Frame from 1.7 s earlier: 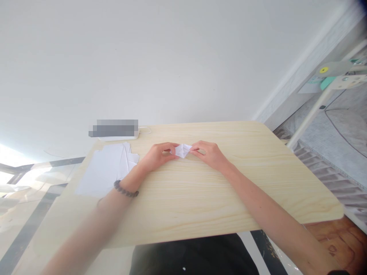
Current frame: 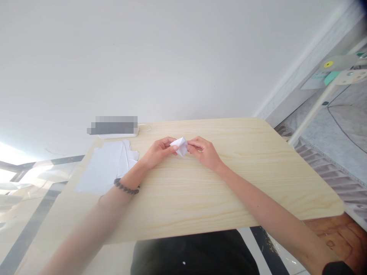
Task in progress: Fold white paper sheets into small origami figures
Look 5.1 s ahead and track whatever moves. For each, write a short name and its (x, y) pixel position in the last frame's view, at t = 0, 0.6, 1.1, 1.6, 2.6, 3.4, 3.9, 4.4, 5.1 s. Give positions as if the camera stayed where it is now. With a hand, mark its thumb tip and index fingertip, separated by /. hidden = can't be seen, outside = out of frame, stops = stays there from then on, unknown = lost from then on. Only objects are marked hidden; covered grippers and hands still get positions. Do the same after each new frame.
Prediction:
left hand: (178, 148)/(180, 146) (179, 147)/(179, 142) (178, 146)/(179, 143) (182, 156)/(178, 145) (180, 152)/(177, 148) (179, 153)/(181, 141) (182, 154)/(180, 146) (181, 150)/(182, 139) (183, 150)/(185, 142)
right hand: (189, 147)/(184, 145) (189, 147)/(189, 145) (185, 151)/(189, 152) (188, 154)/(185, 149) (189, 153)/(185, 153) (191, 154)/(187, 156) (186, 151)/(188, 144) (188, 150)/(185, 148) (188, 145)/(184, 146)

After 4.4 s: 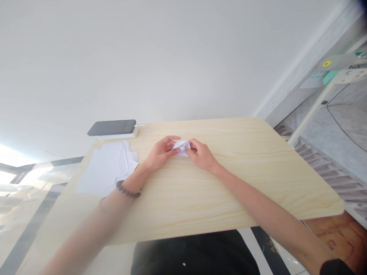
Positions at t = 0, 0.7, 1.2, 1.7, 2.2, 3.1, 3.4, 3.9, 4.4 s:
small folded white origami paper: (182, 147) (183, 148) (183, 150) (184, 152) (183, 151) (184, 148) (184, 149) (184, 155) (185, 155)
left hand: (181, 150)/(181, 140) (182, 151)/(184, 142) (178, 147)/(182, 142) (179, 147)/(182, 145) (182, 151)/(183, 144) (180, 150)/(183, 137) (181, 152)/(180, 133) (182, 155)/(186, 153) (183, 158)/(183, 156)
right hand: (187, 150)/(184, 148) (187, 146)/(184, 146) (188, 149)/(182, 143) (188, 149)/(186, 144) (185, 152)/(186, 147) (189, 149)/(187, 145) (188, 146)/(188, 144) (188, 149)/(187, 148) (190, 156)/(189, 156)

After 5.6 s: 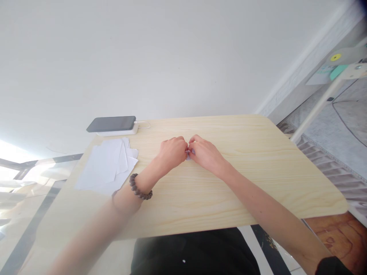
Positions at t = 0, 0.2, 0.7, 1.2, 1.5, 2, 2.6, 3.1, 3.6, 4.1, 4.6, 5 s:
small folded white origami paper: (189, 154) (189, 154) (187, 153) (185, 147) (184, 143) (183, 148) (183, 146) (183, 148) (181, 150) (181, 151) (183, 147) (183, 148)
left hand: (185, 151)/(185, 154) (186, 152)/(185, 155) (187, 157)/(188, 152) (181, 152)/(180, 151) (178, 147)/(177, 147) (179, 153)/(178, 152) (180, 152)/(181, 152) (180, 153)/(178, 152) (181, 154)/(180, 149) (181, 156)/(184, 151) (179, 151)/(182, 146) (178, 151)/(181, 149)
right hand: (192, 152)/(192, 155) (191, 152)/(192, 156) (192, 157)/(191, 155) (194, 150)/(192, 152) (195, 147)/(193, 148) (190, 155)/(190, 153) (190, 152)/(187, 152) (189, 153)/(188, 153) (187, 153)/(191, 150) (190, 146)/(191, 145) (189, 151)/(186, 147) (189, 151)/(186, 151)

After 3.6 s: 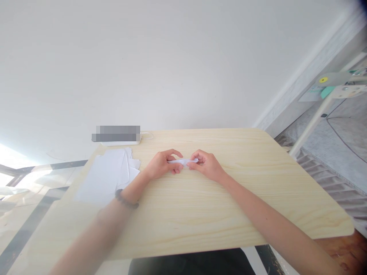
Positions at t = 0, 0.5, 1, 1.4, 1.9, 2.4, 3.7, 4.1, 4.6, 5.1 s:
left hand: (183, 166)/(182, 160) (183, 168)/(186, 163) (181, 163)/(184, 158) (181, 163)/(183, 161) (183, 164)/(184, 162) (183, 162)/(186, 163) (181, 159)/(180, 164) (182, 162)/(183, 164) (181, 157)/(181, 163) (181, 161)/(181, 156)
right hand: (189, 165)/(193, 162) (192, 158)/(192, 157) (191, 163)/(188, 159) (191, 163)/(188, 163) (190, 164)/(187, 163) (191, 162)/(189, 164) (191, 161)/(188, 161) (190, 163)/(188, 164) (192, 157)/(187, 158) (193, 154)/(189, 156)

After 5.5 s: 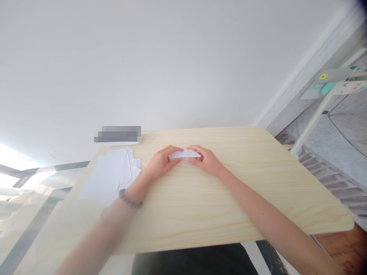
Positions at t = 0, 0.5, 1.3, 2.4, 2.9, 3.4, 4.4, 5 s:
small folded white origami paper: (185, 154) (185, 157) (184, 157) (186, 163) (187, 162) (186, 162) (188, 159) (186, 162)
left hand: (181, 159)/(183, 152) (182, 159)/(184, 158) (182, 160)/(182, 160) (185, 167)/(185, 162) (185, 164)/(187, 159) (187, 164)/(186, 159) (180, 159)/(179, 158) (180, 158)/(182, 159)
right hand: (190, 160)/(187, 151) (189, 159)/(187, 159) (194, 161)/(190, 163) (190, 164)/(187, 162) (189, 164)/(187, 161) (190, 164)/(188, 161) (199, 159)/(196, 156) (193, 158)/(190, 160)

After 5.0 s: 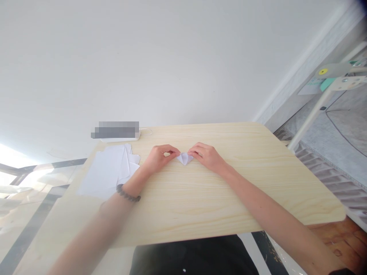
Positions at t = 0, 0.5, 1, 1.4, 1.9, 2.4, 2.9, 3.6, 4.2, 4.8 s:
left hand: (178, 153)/(180, 155) (182, 164)/(183, 150) (183, 163)/(185, 156) (184, 163)/(183, 158) (186, 164)/(184, 157) (184, 162)/(185, 153) (178, 154)/(177, 151) (174, 150)/(176, 151) (174, 154)/(176, 149) (179, 157)/(184, 156)
right hand: (192, 154)/(188, 156) (191, 161)/(187, 152) (188, 159)/(186, 155) (187, 162)/(186, 159) (189, 162)/(187, 158) (188, 159)/(185, 154) (194, 151)/(191, 148) (194, 148)/(191, 149) (194, 150)/(191, 148) (190, 154)/(185, 150)

